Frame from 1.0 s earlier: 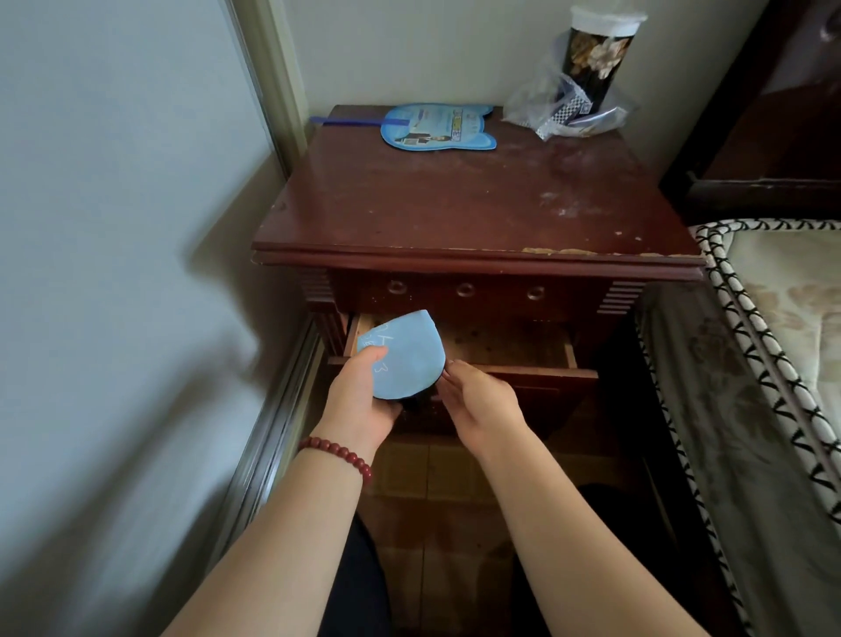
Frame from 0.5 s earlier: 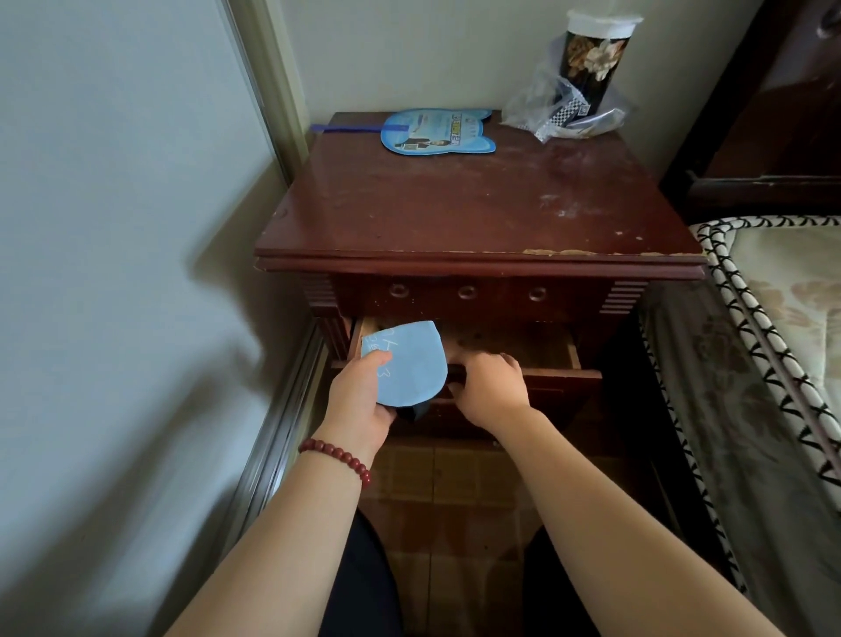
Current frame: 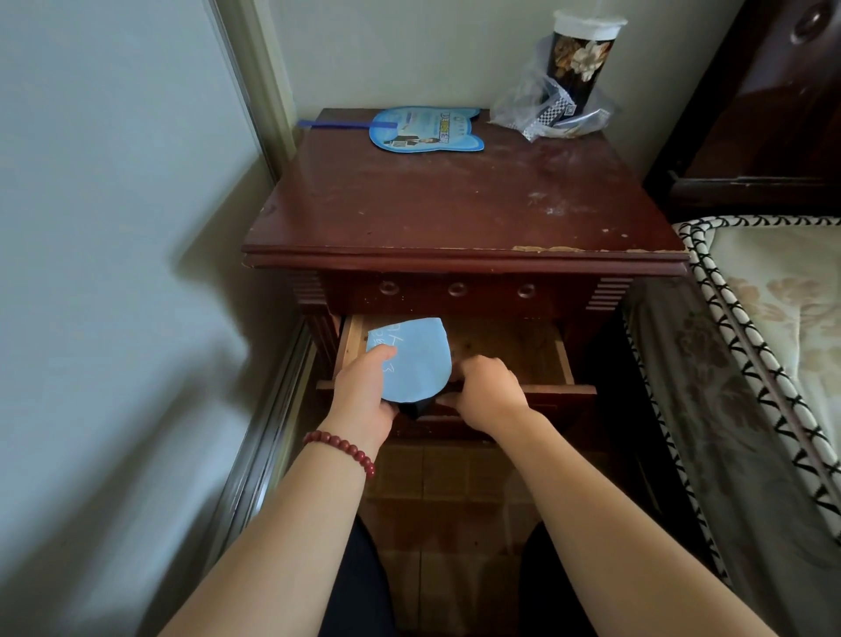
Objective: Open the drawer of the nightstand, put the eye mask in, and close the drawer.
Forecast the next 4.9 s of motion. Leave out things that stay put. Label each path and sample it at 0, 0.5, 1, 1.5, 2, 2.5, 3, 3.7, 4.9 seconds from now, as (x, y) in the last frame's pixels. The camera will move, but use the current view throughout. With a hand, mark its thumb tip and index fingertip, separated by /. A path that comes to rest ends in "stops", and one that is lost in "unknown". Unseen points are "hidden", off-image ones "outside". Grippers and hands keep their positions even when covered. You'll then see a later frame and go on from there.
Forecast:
light blue eye mask: (411, 360) (426, 358) (429, 352) (408, 342) (403, 354) (410, 356) (407, 355) (389, 350) (408, 345)
left hand: (400, 348)/(384, 345) (413, 347)/(402, 343) (415, 345)/(405, 338) (390, 362)/(386, 333) (392, 376)/(358, 347) (394, 369)/(391, 350) (399, 366)/(402, 345) (430, 371)/(434, 360) (444, 410)/(454, 392)
right hand: (440, 395)/(449, 377) (440, 407)/(441, 388) (452, 362)/(455, 362) (438, 371)/(435, 372) (429, 384)/(424, 378) (426, 376)/(424, 375) (422, 374)/(419, 369) (440, 372)/(433, 361) (464, 407)/(460, 397)

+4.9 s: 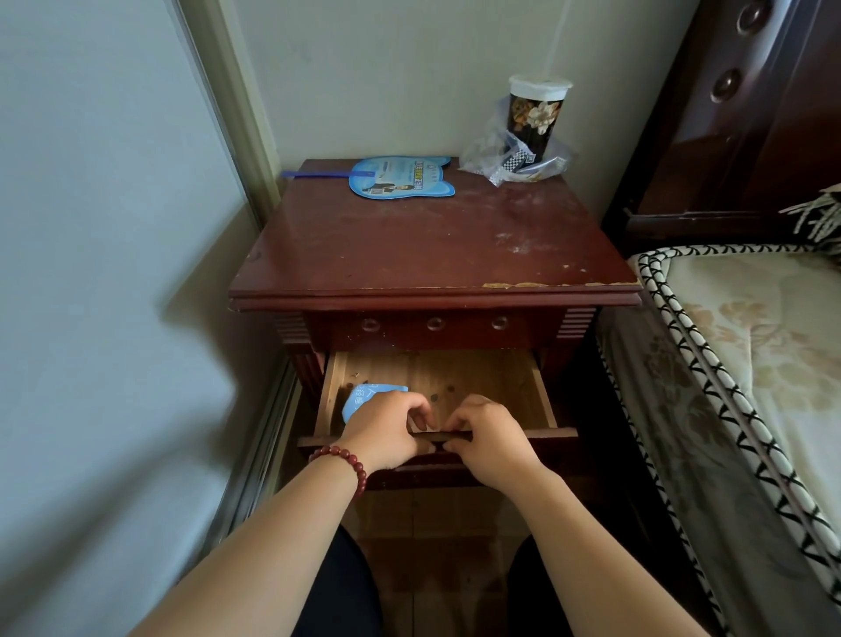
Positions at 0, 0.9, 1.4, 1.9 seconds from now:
red-brown wooden nightstand drawer: (438, 414) (436, 400) (437, 390) (433, 382)
left hand: (427, 442)/(436, 424) (427, 414)/(430, 406) (415, 388)/(426, 390) (427, 379)/(428, 353)
right hand: (446, 438)/(441, 428) (448, 416)/(449, 400) (457, 394)/(466, 394) (449, 394)/(457, 353)

